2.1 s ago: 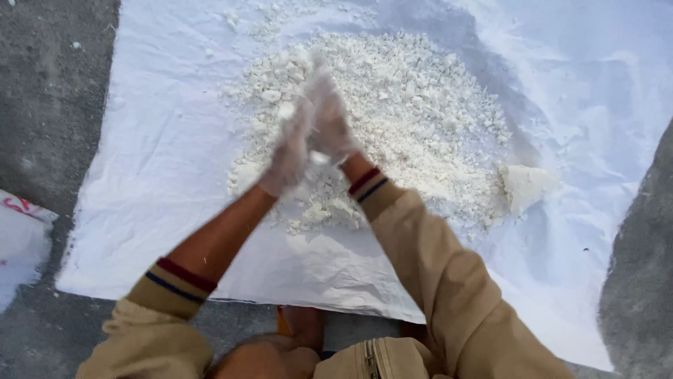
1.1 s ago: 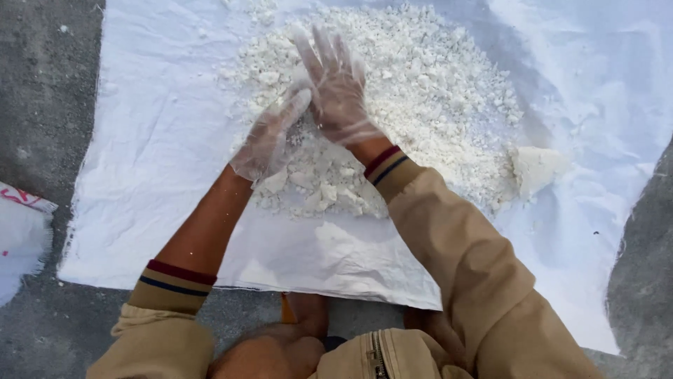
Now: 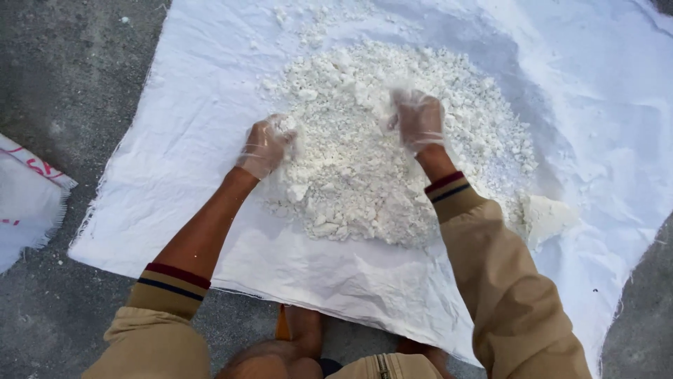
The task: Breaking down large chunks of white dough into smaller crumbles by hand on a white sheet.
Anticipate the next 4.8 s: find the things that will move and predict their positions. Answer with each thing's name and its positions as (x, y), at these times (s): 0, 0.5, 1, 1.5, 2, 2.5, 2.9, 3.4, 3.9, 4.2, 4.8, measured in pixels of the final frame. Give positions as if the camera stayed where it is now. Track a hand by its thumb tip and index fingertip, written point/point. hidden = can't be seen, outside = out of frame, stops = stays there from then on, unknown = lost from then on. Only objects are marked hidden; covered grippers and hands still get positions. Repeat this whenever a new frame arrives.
pile of white dough crumbles: (389, 142) (385, 136) (395, 136) (395, 137) (396, 135) (381, 137) (388, 131) (399, 150) (386, 150) (399, 154) (408, 142)
left hand: (294, 133)/(284, 122) (285, 118)/(277, 108) (302, 109)/(301, 109) (293, 107)/(287, 78) (313, 64)/(337, 40) (277, 117)/(284, 92) (279, 118)/(272, 79) (289, 218)/(288, 183) (302, 179)/(285, 158) (309, 178)/(296, 149) (314, 124)/(316, 84)
right hand: (386, 98)/(393, 103) (322, 138)/(332, 138) (341, 99)/(335, 98) (364, 106)/(366, 100) (354, 145)/(353, 149) (385, 90)/(393, 109) (335, 98)/(333, 101) (299, 225)/(297, 189) (296, 165)/(313, 147) (330, 168)/(326, 153) (339, 113)/(322, 85)

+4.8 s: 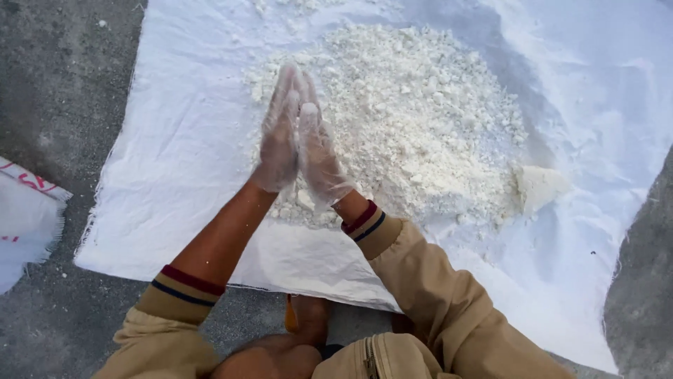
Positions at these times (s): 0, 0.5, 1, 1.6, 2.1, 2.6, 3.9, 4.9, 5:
pile of white dough crumbles: (389, 124) (391, 132) (381, 137) (385, 129) (392, 133) (388, 131) (369, 129) (370, 136) (372, 136)
left hand: (293, 111)/(294, 72) (270, 79)/(308, 56) (330, 111)/(314, 71) (343, 107)/(344, 80) (333, 135)/(343, 129) (283, 94)/(333, 91) (237, 174)/(231, 167) (265, 172)/(262, 175) (262, 166)/(256, 174)
right hand: (317, 99)/(300, 73) (306, 102)/(313, 74) (320, 142)/(330, 114) (339, 116)/(353, 80) (369, 105)/(351, 73) (304, 137)/(309, 96) (298, 169)/(278, 172) (259, 179)/(269, 171) (276, 169)/(285, 169)

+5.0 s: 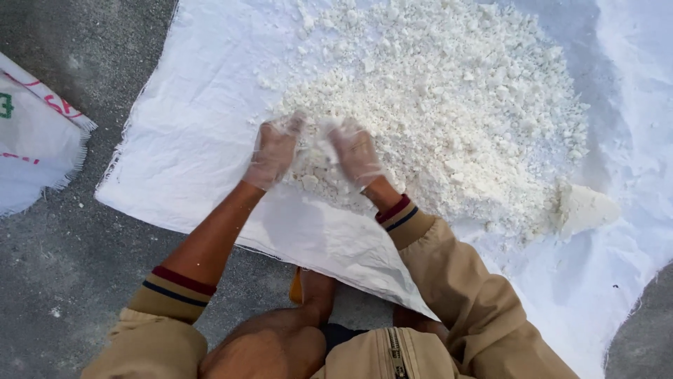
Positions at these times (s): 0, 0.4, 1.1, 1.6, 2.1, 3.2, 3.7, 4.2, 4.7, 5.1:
pile of white dough crumbles: (431, 111) (432, 107) (434, 109) (450, 121) (437, 118) (425, 125) (433, 115) (457, 116) (459, 112) (447, 102)
left hand: (306, 122)/(296, 130) (287, 131)/(276, 136) (321, 174)/(330, 145) (306, 127)/(299, 125) (357, 77)/(359, 64) (287, 193)/(298, 161) (370, 172)/(354, 110) (415, 101)/(408, 60) (412, 70)/(419, 39) (352, 66)/(386, 57)
right hand: (321, 127)/(327, 130) (372, 98)/(374, 119) (328, 149)/(339, 137) (351, 149)/(355, 155) (350, 127)/(341, 129) (379, 194)/(356, 176) (363, 163)/(369, 113) (439, 115)/(437, 57) (405, 83)/(411, 46) (383, 61)/(392, 18)

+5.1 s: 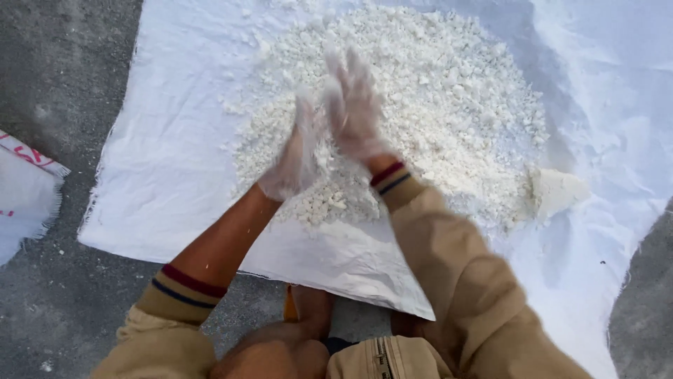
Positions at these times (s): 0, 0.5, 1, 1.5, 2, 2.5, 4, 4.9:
pile of white dough crumbles: (391, 116) (391, 110) (379, 114) (387, 114) (376, 117) (384, 127) (402, 119) (395, 118)
left hand: (289, 99)/(329, 81) (267, 90)/(255, 71) (309, 174)/(333, 168) (267, 151)/(251, 145) (253, 158)/(252, 161) (320, 201)/(317, 193) (291, 99)/(305, 81) (367, 173)/(388, 141)
right hand: (324, 87)/(328, 45) (314, 72)/(308, 75) (341, 101)/(340, 75) (315, 123)/(312, 84) (341, 171)/(334, 166) (330, 192)/(328, 193) (298, 134)/(306, 84) (358, 108)/(374, 82)

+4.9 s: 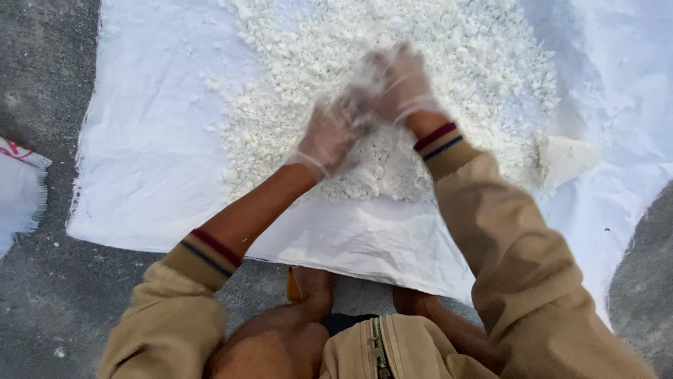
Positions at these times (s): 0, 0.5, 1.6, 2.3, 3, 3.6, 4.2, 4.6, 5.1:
pile of white dough crumbles: (391, 95) (378, 103) (383, 89) (385, 99) (379, 94) (383, 98) (357, 78) (352, 68) (359, 64)
left hand: (361, 155)/(384, 120) (272, 143)/(266, 119) (285, 116)/(280, 98) (295, 108)/(283, 92) (326, 143)/(324, 136) (278, 146)/(271, 158) (296, 98)/(305, 57) outside outside
right hand: (351, 84)/(367, 54) (337, 168)/(326, 160) (382, 87)/(395, 71) (362, 202)/(351, 160) (363, 108)/(367, 106) (315, 191)/(310, 158) outside (364, 112)/(368, 68) (353, 41)/(348, 5)

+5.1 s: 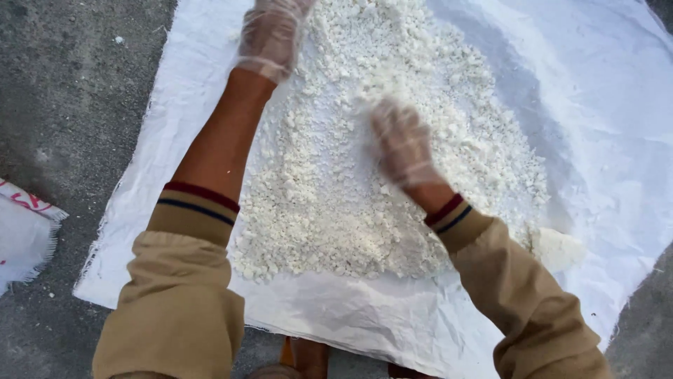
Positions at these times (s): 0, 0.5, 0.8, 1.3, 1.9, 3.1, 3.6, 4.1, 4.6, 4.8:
pile of white dough crumbles: (381, 153) (393, 148) (371, 151) (372, 158) (381, 162) (381, 144) (363, 127) (354, 110) (359, 105) (355, 100)
left hand: (284, 18)/outside (314, 43)/(321, 38) (296, 89)/(286, 93) (288, 118)/(265, 124) (253, 186)/(252, 158) (273, 136)/(248, 98) (266, 117)/(221, 69) (264, 119)/(224, 73) (261, 119)/(219, 74) (262, 125)/(217, 76)
right hand: (377, 135)/(375, 106) (360, 200)/(353, 165) (391, 132)/(394, 112) (391, 152)/(411, 149) (270, 205)/(280, 213) (349, 183)/(366, 134) outside outside outside outside

